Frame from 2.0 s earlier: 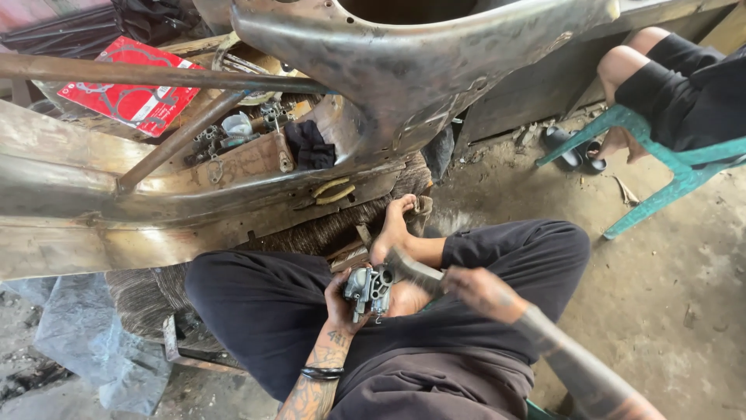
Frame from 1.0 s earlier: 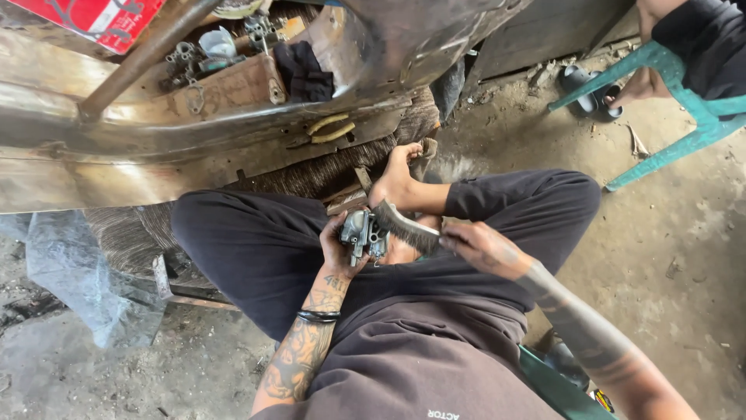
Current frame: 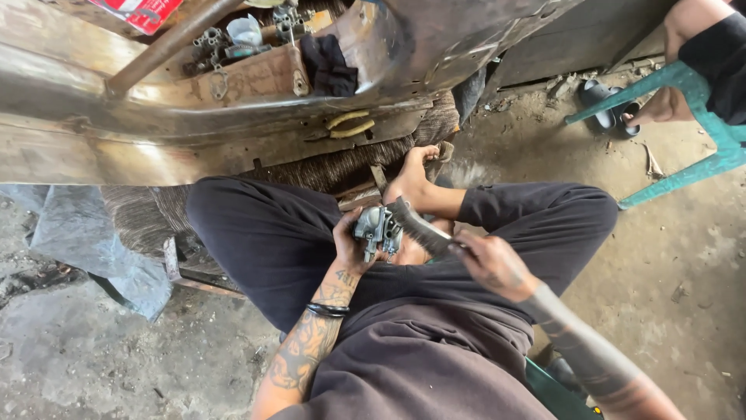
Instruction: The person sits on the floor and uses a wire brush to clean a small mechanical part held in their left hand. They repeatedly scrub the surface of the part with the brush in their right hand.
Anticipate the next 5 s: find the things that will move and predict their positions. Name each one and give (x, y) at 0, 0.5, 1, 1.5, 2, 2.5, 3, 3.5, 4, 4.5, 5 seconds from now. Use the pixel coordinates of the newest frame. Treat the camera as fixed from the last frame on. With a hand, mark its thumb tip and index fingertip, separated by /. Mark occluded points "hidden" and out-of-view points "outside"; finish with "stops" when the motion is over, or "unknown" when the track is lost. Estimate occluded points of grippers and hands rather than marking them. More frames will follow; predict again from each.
small silver carburetor: (378, 231) (380, 225) (383, 238) (382, 236) (385, 236) (378, 226) (381, 234) (385, 237) (387, 239) (374, 213) (369, 223)
wire brush with red handle: (431, 234) (434, 219) (462, 198) (438, 219) (439, 220) (422, 236) (430, 232) (464, 197) (425, 242) (464, 218) (394, 211)
left hand: (360, 209)/(380, 206) (360, 203)/(373, 205) (370, 209)/(381, 217) (370, 211)/(385, 214) (370, 211)/(381, 219) (362, 205)/(374, 210) (367, 209)/(378, 214) (366, 214)/(387, 215) (372, 210)/(390, 209) (353, 206)/(359, 206) (345, 205)/(355, 204)
right hand: (463, 247)/(462, 240) (454, 236)/(456, 228) (481, 220)/(480, 212) (462, 231)/(463, 226) (456, 233)/(458, 230) (441, 242)/(444, 240) (459, 236)/(460, 233) (475, 220)/(482, 218) (461, 247)/(462, 245) (465, 263)/(463, 249) (427, 246)/(410, 214)

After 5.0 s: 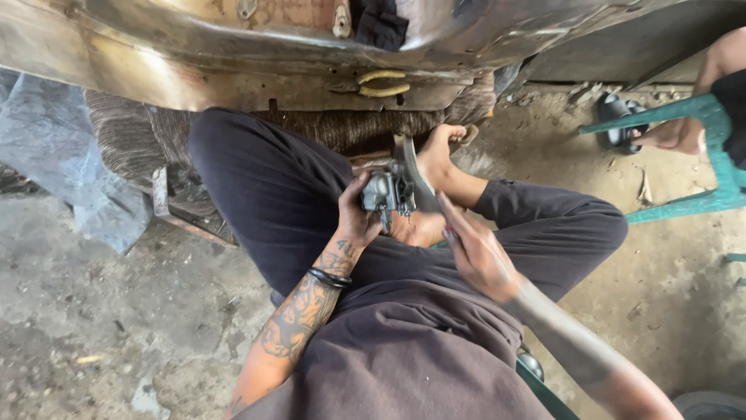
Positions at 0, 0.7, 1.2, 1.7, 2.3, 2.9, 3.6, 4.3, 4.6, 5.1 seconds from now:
small silver carburetor: (387, 194) (380, 197) (361, 182) (373, 192) (370, 193) (369, 196) (374, 202) (374, 201) (359, 191) (389, 216)
wire brush with red handle: (422, 187) (408, 190) (404, 224) (401, 130) (425, 117) (406, 72) (422, 80) (424, 112) (408, 242) (524, 175)
left hand: (366, 170)/(376, 171) (355, 175)/(368, 168) (338, 174)/(351, 172) (349, 177)/(366, 172) (342, 183)/(357, 184) (340, 181)/(361, 179) (347, 191)/(367, 179) (347, 189)/(366, 183) (334, 172)/(349, 170) (373, 183)/(398, 190)
right hand: (450, 230)/(438, 194) (442, 236)/(426, 196) (437, 269)/(426, 234) (433, 201)/(425, 164) (448, 180)/(440, 135) (423, 138)/(417, 88) (428, 146)/(429, 97) (442, 189)/(438, 141) (457, 285)/(436, 253) (528, 214)/(528, 181)

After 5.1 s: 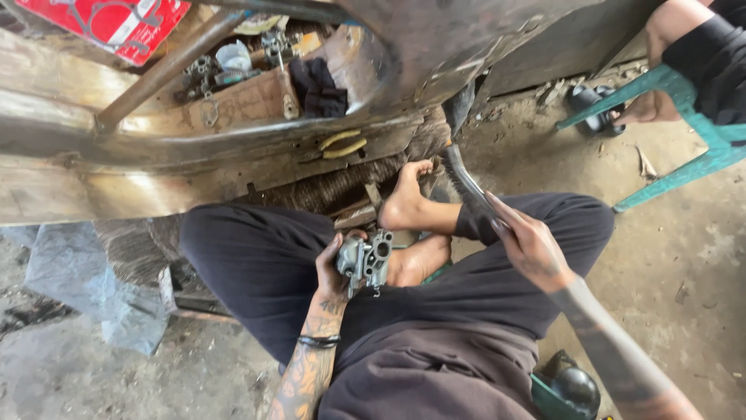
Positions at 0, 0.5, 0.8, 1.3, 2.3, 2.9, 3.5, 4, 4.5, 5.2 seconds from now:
wire brush with red handle: (476, 194) (431, 220) (424, 226) (388, 284) (410, 247) (389, 279) (434, 218) (460, 194) (404, 258) (410, 247)
left hand: (341, 235)/(368, 234) (338, 231)/(364, 231) (335, 230)/(366, 231) (349, 233)/(366, 235) (349, 232)/(368, 231) (338, 232)/(359, 229) (345, 229)/(354, 234) (333, 228)/(358, 224) stops
right hand: (490, 228)/(480, 198) (457, 259)/(444, 230) (461, 261)/(447, 237) (438, 289)/(424, 281) (449, 262)/(439, 253) (429, 282)/(413, 269) (459, 240)/(457, 235) (478, 223)/(476, 218) (447, 272)/(442, 262) (456, 262)/(454, 254)

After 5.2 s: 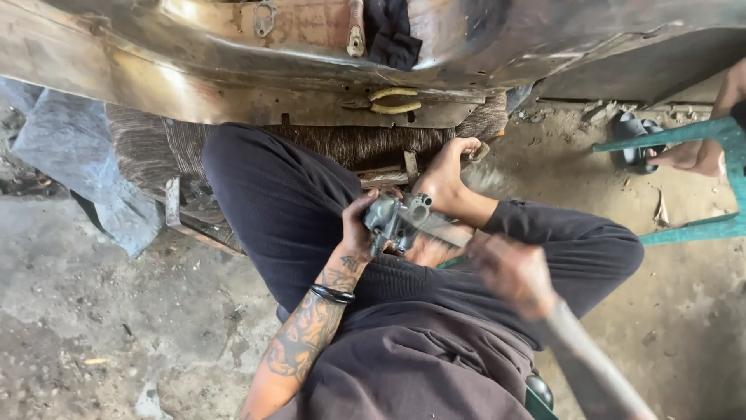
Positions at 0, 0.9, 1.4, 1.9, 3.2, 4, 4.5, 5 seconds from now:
small silver carburetor: (395, 222) (391, 216) (354, 191) (353, 195) (361, 196) (387, 215) (392, 225) (390, 228)
wire brush with red handle: (441, 231) (433, 204) (411, 234) (404, 242) (404, 229) (440, 118) (458, 150) (530, 170)
left hand: (374, 191)/(396, 191) (374, 207)/(384, 194) (329, 189)/(347, 184) (324, 189)/(338, 184) (330, 189)/(345, 184) (362, 200)/(378, 192) (372, 201)/(392, 198) (370, 195)/(394, 198)
right hand: (483, 259)/(484, 250) (442, 245)/(442, 248) (440, 277)/(439, 267) (434, 278)/(443, 279) (434, 269)/(434, 262) (455, 175)/(453, 170) (475, 202)/(477, 193) (526, 225)/(528, 225)

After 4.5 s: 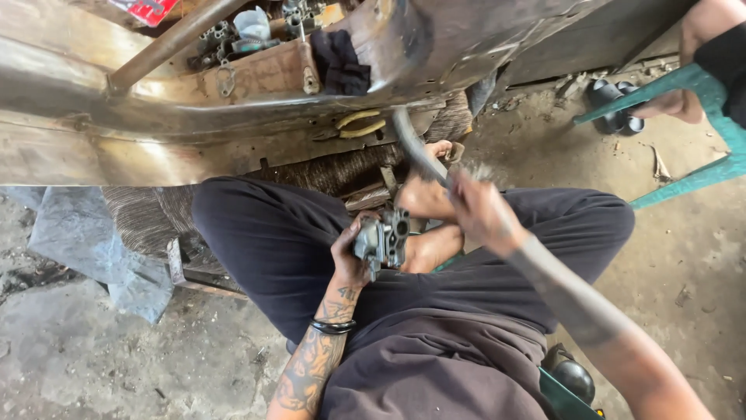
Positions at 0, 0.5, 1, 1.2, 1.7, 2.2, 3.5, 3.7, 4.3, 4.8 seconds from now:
small silver carburetor: (381, 241) (380, 244) (381, 233) (381, 239) (374, 228) (380, 245) (369, 227) (379, 247) (378, 241) (376, 224)
wire brush with red handle: (424, 157) (495, 161) (445, 219) (460, 192) (466, 188) (472, 183) (415, 233) (450, 194) (472, 170) (416, 231)
left hand: (356, 223)/(375, 216) (354, 218)/(379, 216) (357, 213)/(380, 211) (362, 212)/(379, 214) (350, 216)/(358, 211) (358, 218)/(379, 218) (346, 216)/(354, 211) (353, 222)/(370, 217) (351, 220)/(368, 214) (352, 215)/(360, 218)
right hand: (452, 202)/(452, 193) (505, 213)/(507, 213) (481, 250)/(478, 244) (484, 222)/(486, 222) (507, 104)/(497, 117) (486, 217)/(487, 219) (452, 255)/(449, 246) (470, 225)/(477, 228) (481, 212)/(484, 207) (458, 258)/(455, 246)

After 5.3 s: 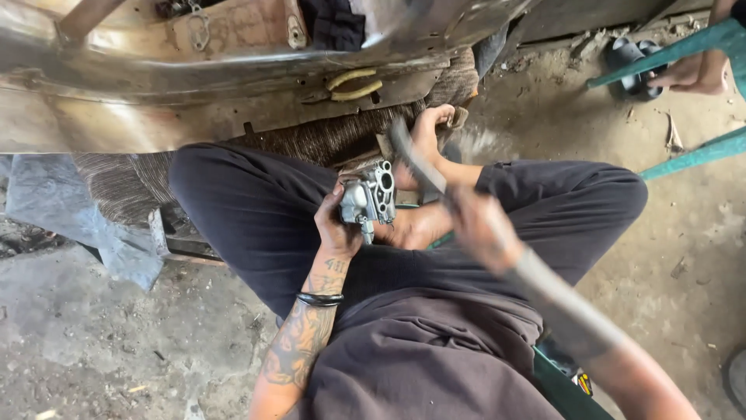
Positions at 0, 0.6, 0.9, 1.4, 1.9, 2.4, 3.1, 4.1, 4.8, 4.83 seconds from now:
small silver carburetor: (367, 198) (357, 204) (361, 205) (376, 229) (370, 212) (364, 210) (360, 204) (368, 217) (369, 209) (368, 211)
wire brush with red handle: (423, 168) (406, 147) (410, 83) (397, 90) (421, 180) (456, 180) outside (462, 155) (457, 158) (464, 151)
left hand: (340, 190)/(357, 181) (327, 198)/(343, 194) (332, 192)/(345, 189) (345, 208)/(367, 201) (343, 194)/(354, 192) (338, 189)/(357, 187) (333, 188)/(348, 184) (344, 193)/(362, 190) (342, 182)/(352, 189) (341, 186)/(350, 193)
right hand: (453, 216)/(454, 204) (439, 204)/(441, 195) (427, 130)/(437, 131) (419, 130)/(423, 121) (447, 222)/(451, 220) (474, 218)/(477, 214) outside (483, 200)/(483, 195) (469, 205)/(472, 198) (476, 199)/(479, 190)

